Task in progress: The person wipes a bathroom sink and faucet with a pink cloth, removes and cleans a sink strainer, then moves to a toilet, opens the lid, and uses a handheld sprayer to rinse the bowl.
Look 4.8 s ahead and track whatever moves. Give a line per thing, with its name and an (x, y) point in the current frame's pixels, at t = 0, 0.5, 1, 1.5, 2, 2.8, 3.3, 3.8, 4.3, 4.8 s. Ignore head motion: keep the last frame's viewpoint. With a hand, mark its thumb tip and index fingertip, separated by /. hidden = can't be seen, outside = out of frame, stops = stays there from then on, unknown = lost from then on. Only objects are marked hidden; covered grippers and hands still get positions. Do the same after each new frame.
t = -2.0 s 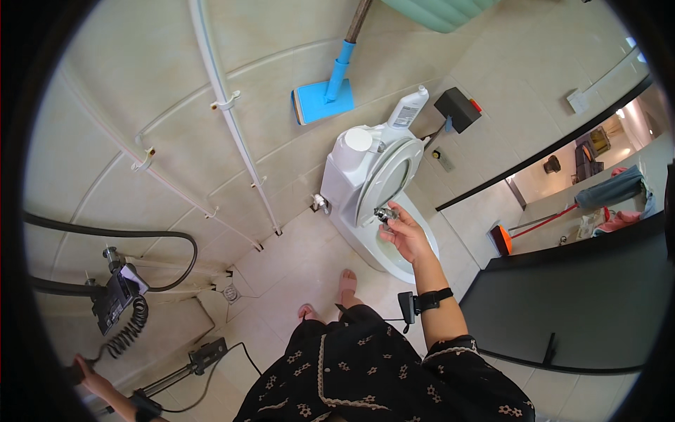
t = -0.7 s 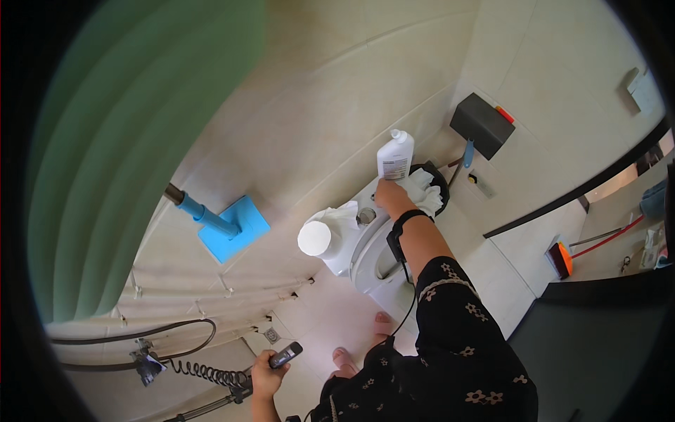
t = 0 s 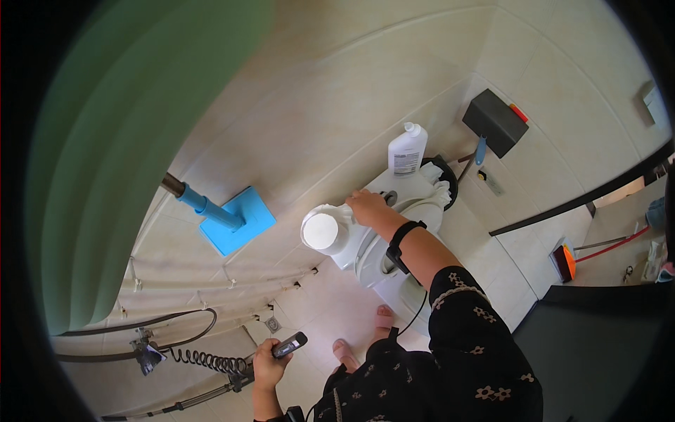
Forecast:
gray handheld sprayer with coiled hose: (288, 345) (315, 341) (348, 356) (342, 379) (367, 369) (383, 376) (388, 379) (419, 334) (430, 321) (428, 319)
cylindrical metal sink strainer: hidden (401, 220) (412, 355) (415, 372) (424, 361) (396, 347) (446, 345) (440, 317) (441, 307) (441, 311)
left hand: (291, 357)/(278, 346) (314, 353)/(305, 339) (342, 377)/(339, 362) (340, 396)/(345, 380) (358, 383)/(357, 373) (382, 393)/(374, 372) (387, 375)/(381, 385) (417, 332)/(416, 341) (426, 320)/(427, 329) (427, 320)/(426, 328)
right hand: (356, 210)/(352, 205) (405, 227)/(407, 211) (418, 364)/(420, 353) (424, 377)/(413, 375) (436, 366)/(424, 364) (400, 355)/(408, 346) (446, 349)/(445, 343) (442, 321)/(443, 316) (439, 312)/(444, 305) (443, 317)/(447, 309)

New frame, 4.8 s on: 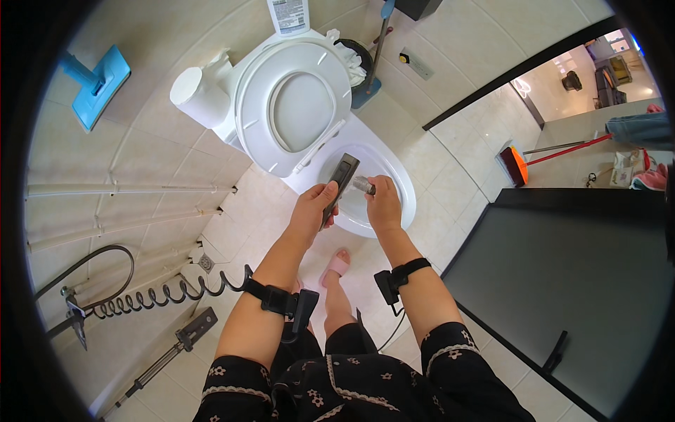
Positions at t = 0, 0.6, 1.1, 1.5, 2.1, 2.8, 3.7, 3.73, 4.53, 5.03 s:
gray handheld sprayer with coiled hose: (339, 183) (341, 186) (347, 187) (349, 187) (345, 185) (349, 181) (348, 186) (347, 186) (349, 190) (357, 193)
left hand: (336, 182)/(340, 199) (335, 187)/(339, 203) (341, 189)/(345, 205) (343, 189)/(346, 206) (339, 188)/(342, 204) (340, 183)/(344, 199) (339, 187)/(346, 204) (339, 188)/(347, 204) (339, 190)/(346, 208) (348, 194)/(355, 211)
right hand: (368, 195)/(371, 182) (381, 185)/(378, 185) (381, 183)/(375, 185) (380, 181)/(370, 181) (375, 178)/(374, 174) (362, 178)/(367, 168) (383, 181)/(374, 180) (382, 181)/(374, 180) (385, 180)/(377, 179) (379, 178)/(371, 178)

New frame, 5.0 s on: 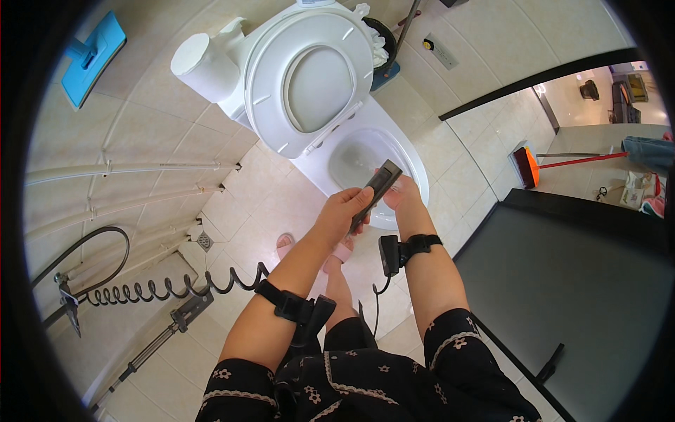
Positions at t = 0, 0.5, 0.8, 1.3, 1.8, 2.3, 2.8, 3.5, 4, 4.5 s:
gray handheld sprayer with coiled hose: (378, 187) (361, 179) (372, 185) (366, 185) (366, 188) (361, 182) (359, 185) (360, 187) (353, 182) (354, 183)
cylindrical metal sink strainer: (388, 179) (385, 183) (386, 187) (387, 193) (385, 189) (377, 182) (375, 185) (381, 181) (378, 175) (375, 181)
left hand: (368, 187)/(372, 205) (352, 180)/(356, 198) (363, 185)/(366, 203) (357, 187)/(361, 205) (356, 190)/(360, 207) (352, 185)/(354, 201) (352, 187)/(353, 203) (353, 191)/(353, 206) (346, 186)/(347, 202) (345, 186)/(348, 202)
right hand: (395, 167)/(387, 167) (390, 172)/(390, 168) (368, 193)/(367, 194) (393, 179)/(390, 180) (392, 175)/(385, 177) (386, 168)/(380, 171) (379, 174)/(379, 169) (385, 167)/(385, 181) (375, 173)/(378, 182) (379, 187)/(381, 176)

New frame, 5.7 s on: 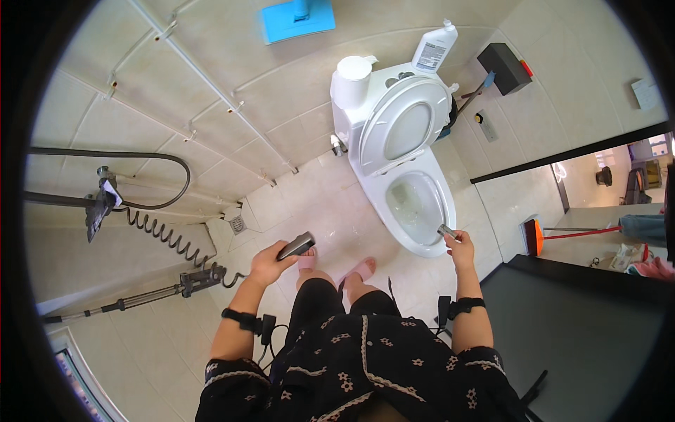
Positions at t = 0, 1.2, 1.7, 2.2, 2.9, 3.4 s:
gray handheld sprayer with coiled hose: (295, 247) (307, 248) (378, 296) (471, 292) (478, 202) (440, 246)
cylindrical metal sink strainer: (448, 232) (431, 296) (459, 341) (471, 356) (511, 297) (510, 243)
left hand: (294, 259)/(288, 248) (302, 252)/(302, 259) (374, 299)/(368, 303) (472, 295)/(460, 298) (481, 200)/(471, 210) (443, 251)/(435, 257)
right hand: (445, 235)/(451, 234) (425, 298)/(434, 297) (456, 342)/(461, 339) (470, 358)/(472, 356) (512, 296)/(511, 296) (510, 244)/(510, 242)

